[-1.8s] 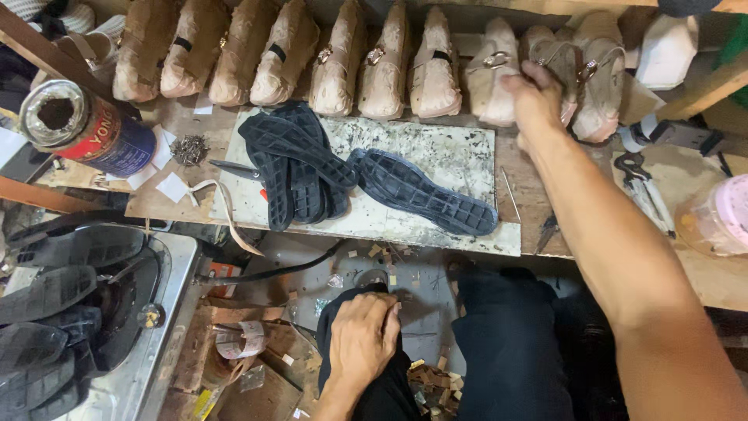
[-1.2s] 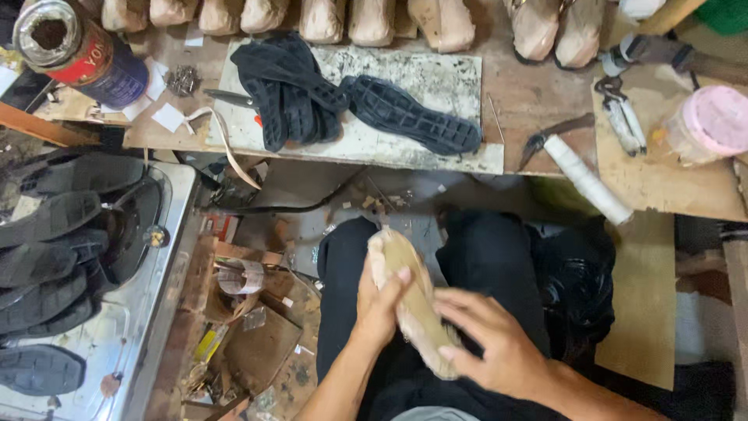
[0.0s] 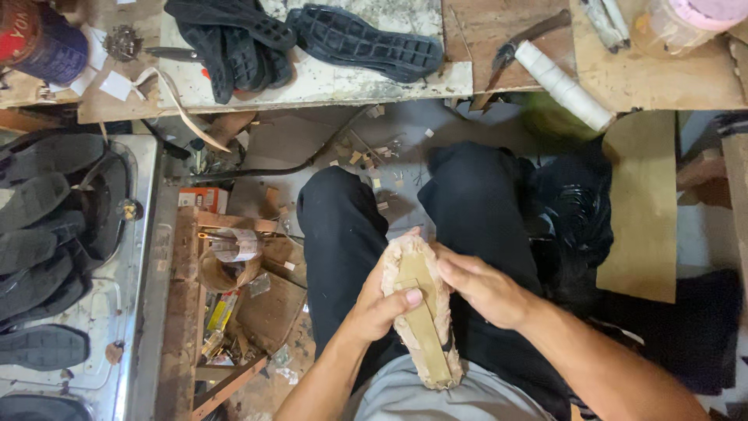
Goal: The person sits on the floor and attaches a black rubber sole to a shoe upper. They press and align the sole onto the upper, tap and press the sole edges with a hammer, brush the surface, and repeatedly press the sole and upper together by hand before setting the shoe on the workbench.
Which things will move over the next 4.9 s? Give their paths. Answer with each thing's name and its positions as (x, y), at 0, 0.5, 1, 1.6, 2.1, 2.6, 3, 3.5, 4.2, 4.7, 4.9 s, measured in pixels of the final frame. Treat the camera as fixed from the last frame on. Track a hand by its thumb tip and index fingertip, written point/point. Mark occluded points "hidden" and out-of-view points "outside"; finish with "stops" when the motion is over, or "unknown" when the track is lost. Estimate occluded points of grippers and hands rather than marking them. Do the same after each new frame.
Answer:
beige shoe upper on a last: (421, 310) (428, 312) (425, 307) (425, 311) (415, 304) (415, 299) (413, 297) (408, 286) (413, 281) (409, 262) (410, 268)
black rubber sole: (233, 15) (233, 15) (233, 15) (233, 15) (233, 15) (233, 15) (233, 15) (233, 15) (233, 15) outside (298, 13)
left hand: (415, 296)/(418, 234) (425, 305)/(431, 232) (391, 254)/(428, 234) (409, 246)/(433, 242) (382, 233)/(405, 228) (383, 230)/(406, 227) (378, 227)/(400, 223) (369, 217)/(394, 216) (386, 209)/(405, 207) (390, 199)/(407, 194) (387, 205)/(406, 199)
right hand: (440, 260)/(410, 250) (447, 243)/(420, 257) (438, 249)/(426, 253) (441, 259)/(430, 255) (426, 283)/(423, 245) (423, 289)/(429, 241) (419, 287)/(421, 244) (426, 369)/(431, 283) (388, 162)/(384, 130) (249, 15)/outside (329, 34)/(318, 1)

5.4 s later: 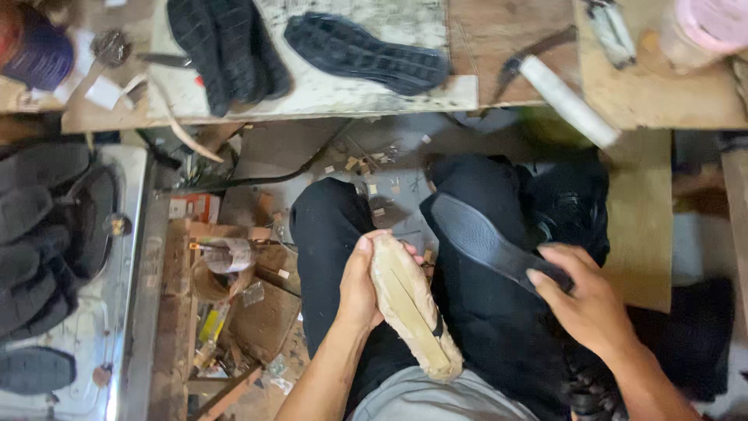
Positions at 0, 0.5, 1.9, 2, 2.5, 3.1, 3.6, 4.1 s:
beige shoe upper on a last: (411, 306) (411, 303) (400, 291) (400, 291) (402, 311) (400, 323) (393, 338) (401, 337)
black rubber sole: (497, 246) (483, 264) (419, 330) (416, 333) (398, 341) (383, 354) (376, 369) (393, 366)
left hand: (365, 237)/(392, 233) (348, 260)/(385, 239) (385, 299)/(385, 262) (383, 300)/(386, 271) (377, 306)/(383, 294) (361, 332)/(364, 320) (357, 343)/(341, 336) (389, 352)/(383, 330)
right hand: (536, 278)/(546, 251) (487, 274)/(484, 266) (427, 333)/(423, 327) (425, 338)/(420, 331) (411, 348)/(410, 345) (400, 358)/(402, 354) (416, 373)/(421, 375) (420, 364)/(429, 365)

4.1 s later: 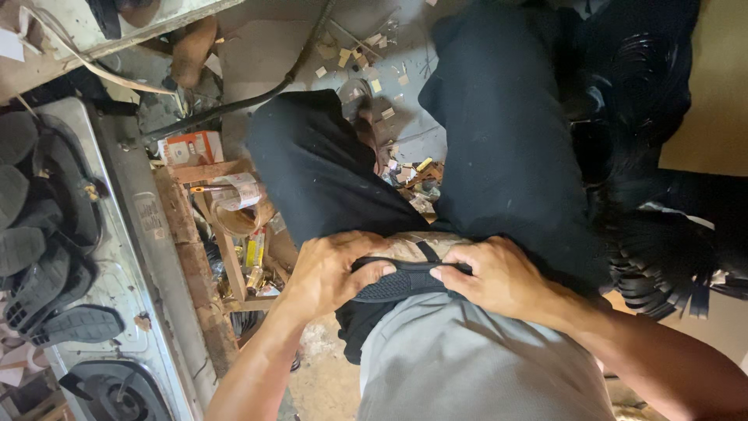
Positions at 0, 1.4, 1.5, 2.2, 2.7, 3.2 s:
beige shoe upper on a last: (411, 249) (419, 159) (420, 144) (411, 183) (411, 205) (410, 213)
black rubber sole: (406, 280) (433, 207) (430, 207) (432, 201) (434, 218) (435, 224)
left hand: (393, 269)/(387, 246) (411, 208)/(397, 177) (418, 192)/(401, 160) (432, 170)/(413, 89) (434, 172)/(425, 121) (402, 200)/(381, 142)
right hand: (439, 273)/(450, 272) (471, 175)/(471, 143) (466, 172)/(469, 141) (460, 166)/(468, 139) (460, 181)/(467, 153) (430, 189)/(425, 168)

